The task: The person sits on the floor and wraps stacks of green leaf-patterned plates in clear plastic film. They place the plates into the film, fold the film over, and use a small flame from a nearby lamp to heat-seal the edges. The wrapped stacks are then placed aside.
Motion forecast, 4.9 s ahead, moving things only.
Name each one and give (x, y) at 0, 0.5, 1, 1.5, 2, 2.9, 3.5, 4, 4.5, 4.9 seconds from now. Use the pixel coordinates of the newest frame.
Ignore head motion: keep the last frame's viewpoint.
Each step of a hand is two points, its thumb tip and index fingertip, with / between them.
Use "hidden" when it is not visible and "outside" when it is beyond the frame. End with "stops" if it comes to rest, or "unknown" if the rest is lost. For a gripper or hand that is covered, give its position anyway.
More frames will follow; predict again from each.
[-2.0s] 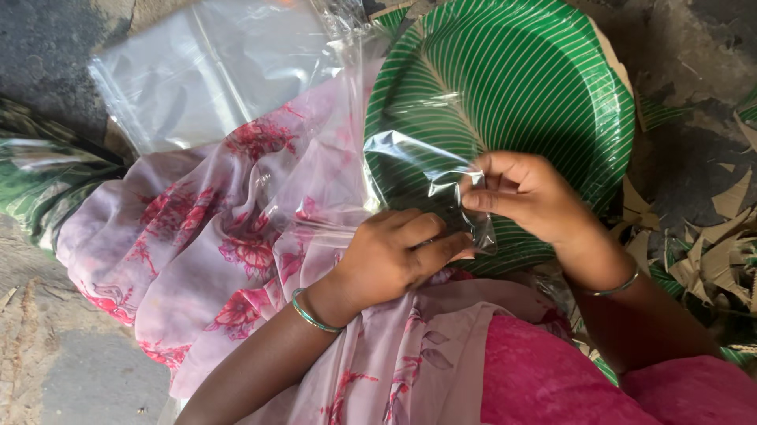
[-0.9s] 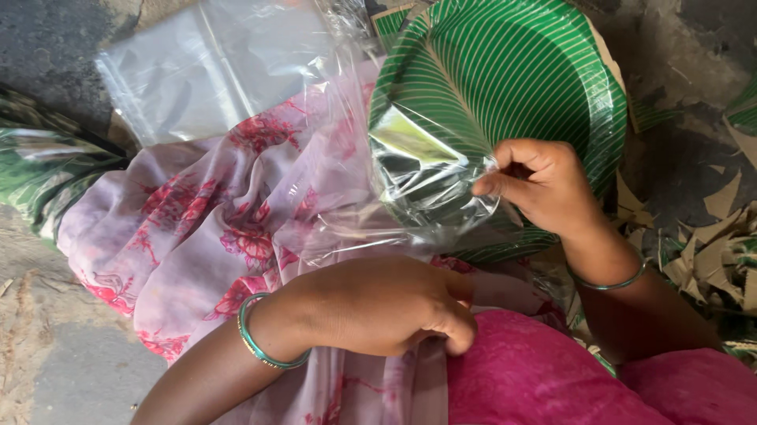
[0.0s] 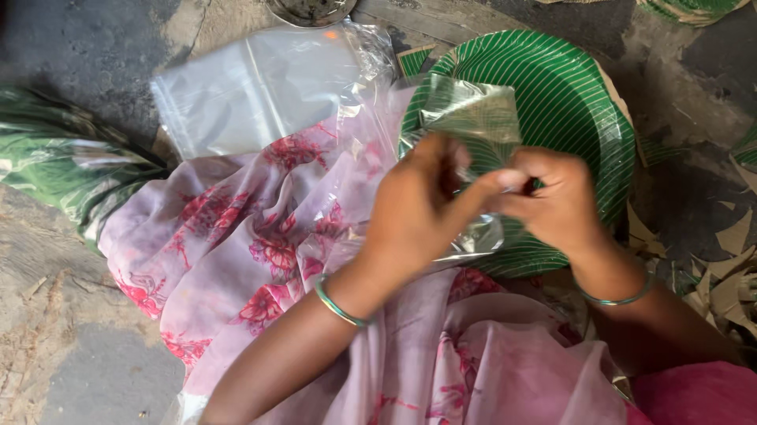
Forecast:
stack of green leaf-patterned plates: (520, 151) (520, 151) (520, 151) (520, 151) (520, 151) (375, 143) (73, 51) (212, 92) (206, 79) (170, 98)
clear plastic film bag: (461, 153) (403, 156) (477, 122) (520, 217) (574, 36) (378, 138) (145, 58) (239, 107) (233, 97) (245, 125)
left hand: (489, 193)/(465, 183) (226, 118)/(253, 146) (348, 148)/(337, 108) (450, 355)/(437, 322) (431, 59)/(399, 54) (233, 185)/(211, 209) outside (189, 150)/(143, 172) (202, 162)/(211, 177) (31, 156)/outside
right hand: (480, 202)/(508, 192) (514, 142)/(559, 165) (552, 84)/(589, 96) (693, 62)/(708, 78) (588, 95)/(592, 110) (518, 61)/(523, 64) outside (299, 91)/(315, 44) (318, 85)/(325, 99) outside

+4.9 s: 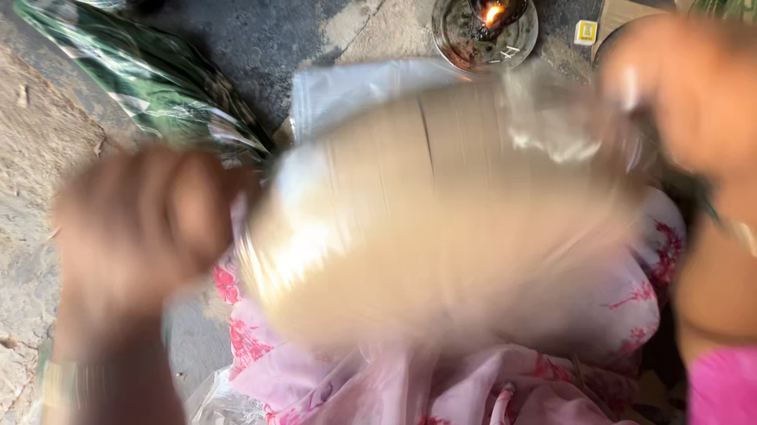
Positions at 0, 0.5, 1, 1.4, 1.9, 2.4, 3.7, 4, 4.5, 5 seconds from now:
stack of green leaf-patterned plates: (444, 213) (392, 89) (431, 122) (433, 125) (470, 115) (466, 130) (387, 106) (373, 92) (374, 154) (372, 38)
clear plastic film bag: (444, 207) (388, 94) (424, 134) (425, 138) (429, 142) (434, 146) (386, 113) (375, 101) (384, 156) (372, 48)
left hand: (249, 168)/(221, 164) (281, 22)/(274, 17) (366, 44)/(359, 47) (362, 50)/(357, 58) (354, 54)/(354, 66) (293, 64)/(316, 81) (363, 208)/(347, 156) (334, 182)/(331, 170) (250, 155)/(235, 158) (234, 60)/(240, 58)
right hand: (626, 78)/(619, 77) (494, 34)/(497, 25) (492, 51)/(501, 44) (488, 53)/(502, 47) (439, 107)/(439, 86) (464, 69)/(464, 68) (485, 85)/(468, 76) (455, 146)/(454, 156) (572, 92)/(560, 104) (515, 53)/(508, 63)

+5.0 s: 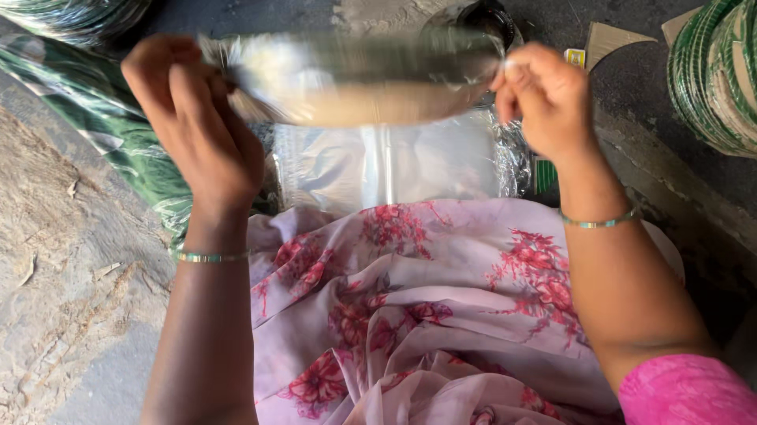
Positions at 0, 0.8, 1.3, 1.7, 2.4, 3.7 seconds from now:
stack of green leaf-patterned plates: (361, 80) (426, 153) (423, 185) (427, 163) (402, 154) hidden
clear plastic film bag: (361, 80) (423, 158) (409, 192) (421, 166) (397, 159) hidden
left hand: (209, 99)/(216, 97) (330, 97)/(332, 106) (423, 106)/(420, 94) (309, 105)/(333, 138) (332, 161)/(310, 152) (368, 205)/(366, 189)
right hand: (511, 79)/(505, 90) (481, 70)/(495, 61) (443, 129)/(438, 110) (481, 67)/(473, 68) (471, 86)/(470, 85) outside

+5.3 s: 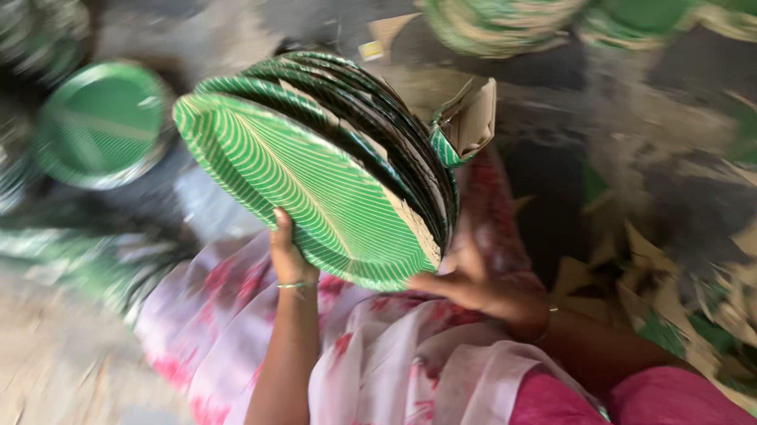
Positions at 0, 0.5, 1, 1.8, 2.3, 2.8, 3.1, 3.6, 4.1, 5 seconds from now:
stack of green leaf-patterned plates: (325, 171) (301, 209) (236, 230) (252, 236) (260, 232) (274, 219) (282, 212) (312, 186) (530, 185) (512, 192)
green and brown cardboard scrap: (465, 122) (614, 47) hidden hidden hidden hidden hidden hidden hidden hidden
left hand: (276, 210)/(288, 191) (285, 223)/(293, 210) (291, 219)/(302, 207) (292, 213)/(306, 202) (301, 206)/(315, 196) (306, 204)/(321, 195) (304, 194)/(320, 186) (287, 217)/(291, 215) (331, 165)/(323, 166) (360, 186)/(355, 184)
right hand: (420, 274)/(440, 191) (606, 68)/(573, 76) (580, 94)/(568, 65) (330, 284)/(323, 173) (329, 274)/(306, 207) (327, 283)/(309, 180) (331, 243)/(299, 210) (370, 225)/(367, 140) (647, 200)/(636, 136) (609, 201)/(606, 147)

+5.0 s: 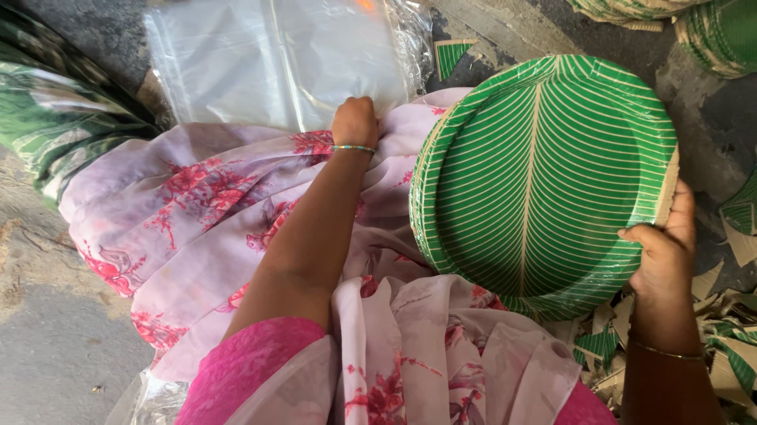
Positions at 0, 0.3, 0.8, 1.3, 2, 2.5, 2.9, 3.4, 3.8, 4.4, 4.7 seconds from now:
stack of green leaf-patterned plates: (544, 187) (547, 191) (546, 187) (544, 186) (617, 182) stops
clear plastic film bag: (284, 65) (286, 56) (289, 59) (266, 52) (462, 179) (486, 206) (502, 160) (469, 132) (525, 112) (532, 168) (551, 43)
left hand: (372, 113)/(366, 107) (365, 113)/(362, 101) (365, 111)/(366, 107) (174, 24)/(180, 18) (519, 302)/(537, 290) (522, 315)/(525, 285) (498, 198)/(499, 200) (384, 104)/(388, 106) (410, 162)/(413, 138) (376, 237)/(373, 223) (447, 83)/(428, 66)
right hand: (629, 229)/(655, 176) (635, 230)/(660, 174) (631, 227)/(653, 172) (625, 219)/(648, 175) (548, 206)/(539, 198) (539, 203)/(537, 222) (483, 226)/(519, 226) (552, 146)/(566, 132) (592, 104)/(604, 110) (618, 140)/(616, 139) (639, 109)/(664, 116)

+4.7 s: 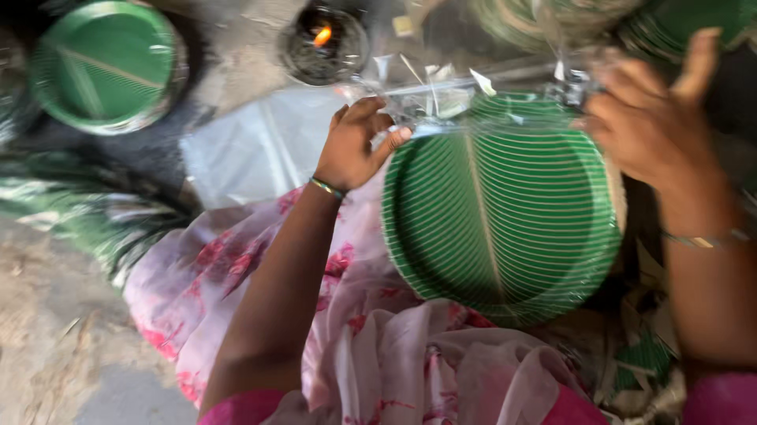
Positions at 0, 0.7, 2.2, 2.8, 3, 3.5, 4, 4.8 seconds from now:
stack of green leaf-patterned plates: (503, 210) (506, 212) (281, 205) (248, 135) (252, 137) (247, 141) (315, 189) (298, 154)
clear plastic film bag: (485, 89) (489, 141) (286, 189) (267, 146) (265, 145) (258, 152) (317, 190) (299, 155)
left hand: (403, 140)/(388, 131) (387, 192)/(379, 194) (57, 222)/(53, 216) (196, 252)/(174, 248) (214, 177)/(186, 208) (222, 211)/(235, 226) (70, 171)/(51, 181) (219, 99)/(218, 105)
right hand: (582, 122)/(608, 123) (609, 147)/(567, 150) (383, 61)/(390, 54) (367, 140)/(376, 134) (299, 128)/(317, 97) (323, 139)/(332, 147) (351, 11)/(347, 15) (323, 76)/(317, 71)

